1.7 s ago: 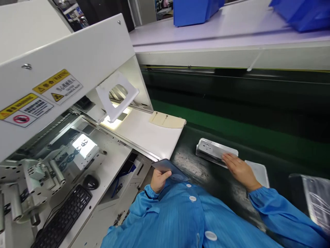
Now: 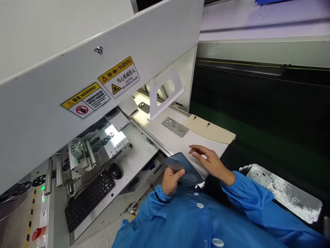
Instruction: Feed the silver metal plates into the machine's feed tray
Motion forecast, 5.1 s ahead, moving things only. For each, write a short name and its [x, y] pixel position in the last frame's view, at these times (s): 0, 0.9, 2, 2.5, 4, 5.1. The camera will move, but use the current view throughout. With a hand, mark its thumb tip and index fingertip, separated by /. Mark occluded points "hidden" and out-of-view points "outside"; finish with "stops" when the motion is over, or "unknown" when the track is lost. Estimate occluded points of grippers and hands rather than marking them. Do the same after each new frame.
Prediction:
small stack of silver plates: [184, 169] [228, 185] [224, 195] [199, 181] [183, 185] [183, 185]
silver metal plate: hidden hidden hidden [222, 198] [198, 142] [190, 137]
left hand: [184, 170]/[183, 164] [243, 217]/[228, 167] [221, 193]/[220, 174] [208, 186]/[198, 170] [181, 175]/[179, 167] [182, 177]/[180, 166]
right hand: [192, 152]/[187, 146] [255, 200]/[245, 183] [231, 218]/[234, 193] [229, 189]/[228, 191] [188, 157]/[191, 145] [184, 155]/[187, 143]

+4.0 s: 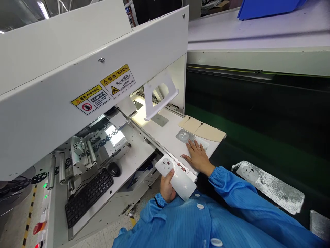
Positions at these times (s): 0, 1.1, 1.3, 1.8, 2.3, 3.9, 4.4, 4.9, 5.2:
small stack of silver plates: [175, 177] [176, 177] [175, 177] [175, 177] [177, 173] [276, 194] [287, 200] [284, 198] [267, 186]
silver metal plate: [191, 140] [184, 136] [182, 134] [182, 134] [174, 131] stops
left hand: [173, 168]/[173, 162] [174, 169]/[174, 161] [173, 169]/[172, 162] [173, 169]/[172, 161] [175, 165]/[179, 160] [248, 188]/[265, 176] [264, 198]/[270, 188] [251, 219]/[258, 201] [234, 221]/[239, 206]
right hand: [182, 154]/[185, 144] [179, 152]/[182, 142] [177, 151]/[181, 140] [176, 150]/[181, 140] [187, 170]/[187, 160] [290, 218]/[291, 194] [286, 208]/[279, 198] [287, 215]/[279, 192] [298, 212]/[281, 195]

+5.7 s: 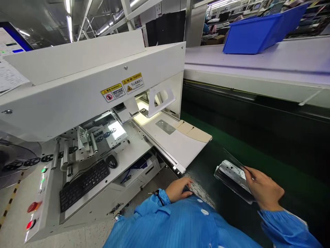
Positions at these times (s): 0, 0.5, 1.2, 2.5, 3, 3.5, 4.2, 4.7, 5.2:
silver metal plate: [236, 161] [193, 144] [189, 144] [183, 141] [182, 141] [181, 141] [182, 140] [179, 138] [178, 136]
left hand: [192, 194]/[192, 191] [179, 187]/[178, 185] [179, 186]/[182, 179] unknown
right hand: [244, 168]/[243, 167] [203, 151]/[197, 147] [200, 151]/[192, 145] [181, 154]/[180, 148] unknown

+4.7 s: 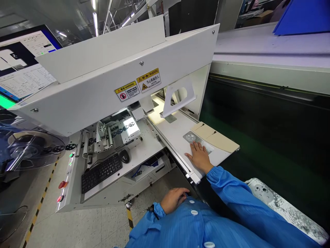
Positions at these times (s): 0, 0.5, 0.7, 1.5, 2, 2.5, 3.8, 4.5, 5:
silver metal plate: [196, 142] [196, 140] [194, 138] [185, 133] stops
pack of silver plates: outside outside outside outside outside hidden [256, 224] [249, 217] [244, 213]
left hand: [186, 198]/[191, 193] [187, 196]/[190, 192] [187, 196]/[191, 192] [216, 217]/[222, 215] [229, 227]/[233, 227] [237, 236]/[243, 237] [244, 219]/[248, 217] [241, 217]/[244, 214] [241, 216]/[244, 213]
right hand: [186, 152]/[190, 144] [185, 151]/[190, 143] [186, 151]/[191, 143] [281, 224]/[285, 209] outside unknown

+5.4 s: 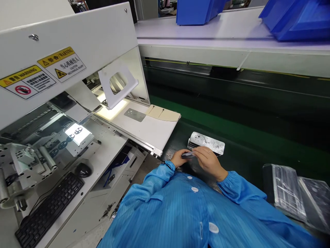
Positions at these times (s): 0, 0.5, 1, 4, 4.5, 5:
pack of silver plates: [191, 155] [191, 151] [191, 150] [212, 191] [191, 181] [120, 166]
left hand: [191, 160]/[191, 152] [192, 159]/[191, 152] [191, 157]/[190, 150] [218, 191]/[206, 181] [189, 193]/[183, 175] [121, 168]/[130, 155]

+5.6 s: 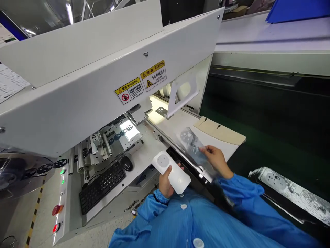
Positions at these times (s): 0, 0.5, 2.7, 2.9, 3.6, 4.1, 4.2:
pack of silver plates: [171, 172] [164, 173] [175, 175] [171, 176] [174, 179] [174, 175] [175, 175]
silver metal plate: [194, 145] [197, 131] [178, 129] stops
left hand: [172, 165]/[174, 163] [164, 165]/[163, 162] unknown
right hand: [197, 147]/[200, 153] [185, 150]/[187, 140] [177, 168]/[178, 154] [182, 176]/[181, 167] [198, 176]/[195, 173] [204, 173]/[202, 172] [204, 172]/[202, 172]

